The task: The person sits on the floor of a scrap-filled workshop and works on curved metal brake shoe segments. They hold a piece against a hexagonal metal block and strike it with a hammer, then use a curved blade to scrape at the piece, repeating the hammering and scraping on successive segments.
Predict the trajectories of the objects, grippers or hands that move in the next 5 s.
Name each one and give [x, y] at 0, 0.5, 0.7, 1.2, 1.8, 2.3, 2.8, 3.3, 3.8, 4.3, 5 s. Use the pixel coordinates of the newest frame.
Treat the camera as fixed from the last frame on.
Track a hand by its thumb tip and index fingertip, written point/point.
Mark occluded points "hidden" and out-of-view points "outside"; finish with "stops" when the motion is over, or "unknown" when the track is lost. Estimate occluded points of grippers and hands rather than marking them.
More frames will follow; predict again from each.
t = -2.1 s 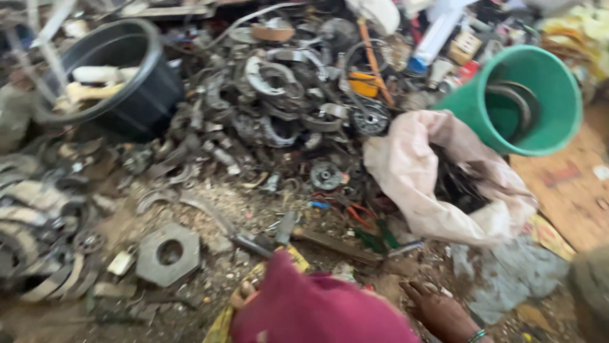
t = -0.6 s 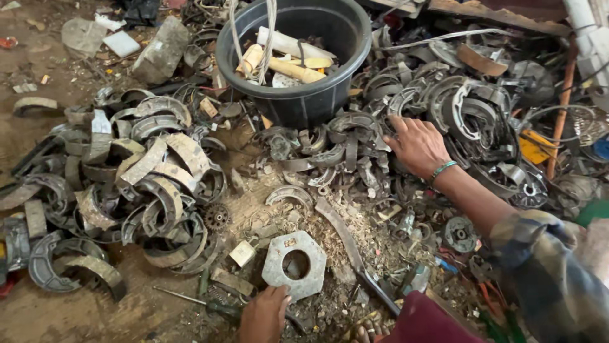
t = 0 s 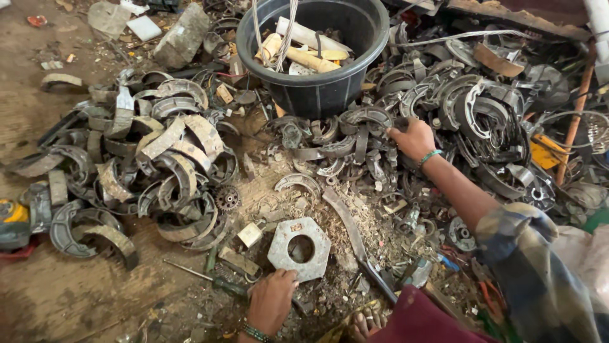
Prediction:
curved metal brake shoe: [401, 125] [400, 129] [399, 127] [344, 264] [327, 254] [324, 258] [327, 255] [327, 252] [329, 252] [333, 254] [337, 256]
hammer with wooden handle: [428, 288] [428, 288] [428, 288] [428, 288] [428, 288] [428, 288] [440, 297] [415, 268] [396, 254] [517, 238] [530, 246]
left hand: [295, 284]/[292, 279] [299, 285]/[297, 277] [303, 287]/[300, 278] [332, 294]/[310, 250] [316, 283]/[317, 264] [318, 285]/[309, 265] [320, 288]/[313, 265] [321, 288]/[317, 265] [321, 287]/[320, 277] [329, 291]/[324, 272] [335, 293]/[329, 274]
right hand: [382, 127]/[395, 124] [380, 131]/[385, 128] [380, 132]/[385, 122] [364, 271]/[350, 251] [407, 302]/[401, 287] [444, 310]/[455, 299] [438, 307]/[451, 291] [414, 286]/[411, 292] [381, 270]/[386, 260] [475, 307]/[455, 268] [533, 259]/[520, 234]

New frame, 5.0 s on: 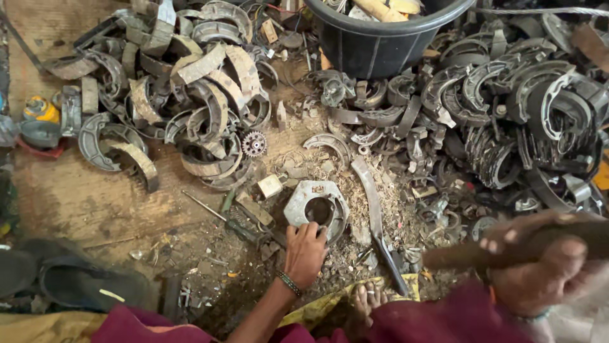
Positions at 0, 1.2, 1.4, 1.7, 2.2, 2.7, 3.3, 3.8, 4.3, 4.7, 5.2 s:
hammer with wooden handle: [552, 243] [462, 227] [565, 270] [384, 238] [494, 263] [586, 281] [483, 234] [388, 229] [493, 263] [520, 238] [394, 244]
right hand: [552, 257]/[544, 229] [444, 244]/[449, 235] [536, 276]/[538, 250] [377, 250]/[390, 234] [423, 235]/[431, 220] [489, 247]/[505, 207] [454, 247]/[457, 232] [379, 244]/[388, 240] [419, 239]/[431, 219] [471, 250]/[477, 237] [381, 258]/[388, 248]

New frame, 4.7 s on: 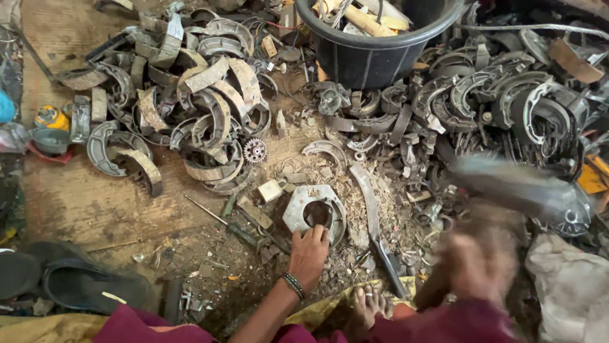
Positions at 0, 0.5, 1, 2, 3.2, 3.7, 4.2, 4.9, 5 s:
hammer with wooden handle: [495, 219] [381, 232] [462, 245] [402, 232] [513, 249] [420, 230] [371, 238] [371, 241] [381, 234]
left hand: [323, 245]/[325, 233] [320, 251]/[324, 238] [326, 244]/[327, 233] [324, 242]/[330, 226] [329, 248]/[326, 232] [325, 246]/[324, 237] [325, 249]/[323, 247] [326, 248]/[323, 247] [325, 243]/[324, 236]
right hand: [457, 242]/[463, 230] [373, 254]/[380, 245] [408, 230]/[413, 222] [394, 256]/[401, 249] [475, 260]/[488, 246] [408, 257]/[411, 248] [367, 256]/[378, 239] [366, 259]/[378, 243] [377, 262]/[385, 250]

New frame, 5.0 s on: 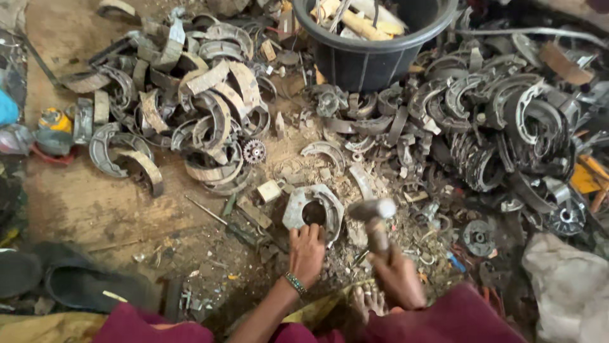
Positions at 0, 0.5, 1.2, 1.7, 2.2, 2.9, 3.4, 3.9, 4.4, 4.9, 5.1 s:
curved metal brake shoe: [332, 210] [331, 212] [333, 212] [334, 211] [329, 209] [328, 210] [325, 204] [300, 207] [297, 209] [321, 211] [327, 214]
hammer with wooden handle: [377, 232] [400, 243] [393, 251] [456, 238] [384, 261] [376, 248] [359, 251] [367, 274] [366, 277] [370, 277] [371, 278]
left hand: [322, 240]/[320, 234] [323, 246]/[322, 240] [328, 241]/[327, 236] [321, 245]/[324, 230] [325, 244]/[324, 232] [327, 244]/[326, 235] [324, 241]/[325, 232] [320, 238]/[313, 234] [302, 220]/[284, 200] [313, 228]/[306, 212] [315, 237]/[319, 227]
right hand: [373, 259]/[381, 247] [388, 251]/[392, 239] [386, 261]/[394, 247] [433, 256]/[439, 246] [382, 285]/[390, 269] [373, 270]/[380, 258] [363, 273]/[371, 257] [359, 292]/[371, 277] stops

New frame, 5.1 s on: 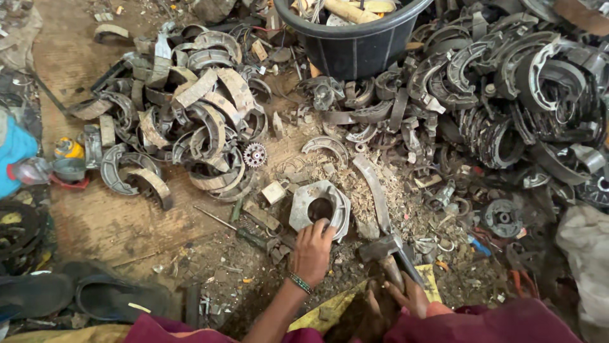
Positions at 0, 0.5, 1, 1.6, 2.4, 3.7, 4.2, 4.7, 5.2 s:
hammer with wooden handle: [390, 267] [388, 265] [469, 237] [553, 223] [547, 238] [565, 240] [429, 218] [388, 236] [578, 256]
left hand: [326, 231]/[329, 220] [335, 242]/[329, 224] [336, 244]/[332, 227] [336, 243]/[333, 226] [343, 244]/[337, 225] [339, 237]/[338, 223] [338, 235]/[338, 221] [340, 246]/[339, 226] [340, 238]/[340, 221]
right hand: [378, 277]/[385, 266] [377, 284]/[392, 258] [427, 245]/[437, 229] [500, 232]/[498, 222] [460, 228]/[483, 206] [502, 248]/[533, 221] [415, 242]/[428, 227] [390, 253]/[399, 239] [503, 243]/[529, 228]

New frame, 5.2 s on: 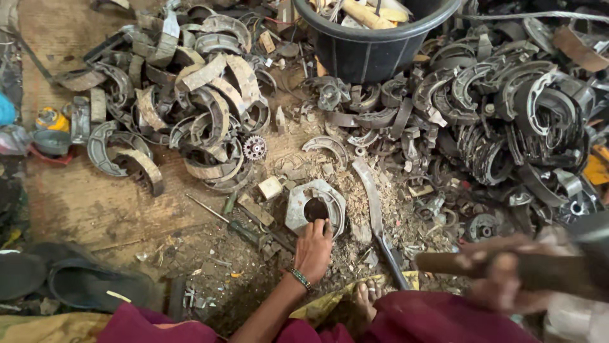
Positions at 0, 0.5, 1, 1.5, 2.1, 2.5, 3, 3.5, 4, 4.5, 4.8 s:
curved metal brake shoe: [332, 204] [332, 204] [341, 207] [330, 209] [331, 221] [328, 224] [321, 206] [324, 211] [333, 211] stops
hammer with wooden handle: [557, 270] [464, 233] [376, 239] [429, 236] [440, 250] stops
long curved blade with dark handle: [376, 223] [376, 223] [376, 223] [376, 223] [376, 223] [376, 223] [387, 228] [384, 235] [368, 223] [441, 226] [405, 211]
left hand: [327, 237]/[328, 221] [330, 237]/[330, 222] [333, 240]/[329, 225] [335, 234]/[331, 212] [319, 222]/[320, 205] [327, 231]/[315, 215] [319, 211]/[320, 203] [323, 216]/[324, 208] [331, 218]/[330, 214] stops
right hand: [487, 254]/[513, 241] [429, 251]/[442, 234] [373, 254]/[381, 245] [414, 251]/[427, 241] [434, 258]/[448, 254] [389, 258]/[403, 245] [375, 266]/[391, 242] [365, 263]/[367, 259] [380, 263]/[388, 244] [394, 250]/[403, 246] [394, 250]/[407, 243]

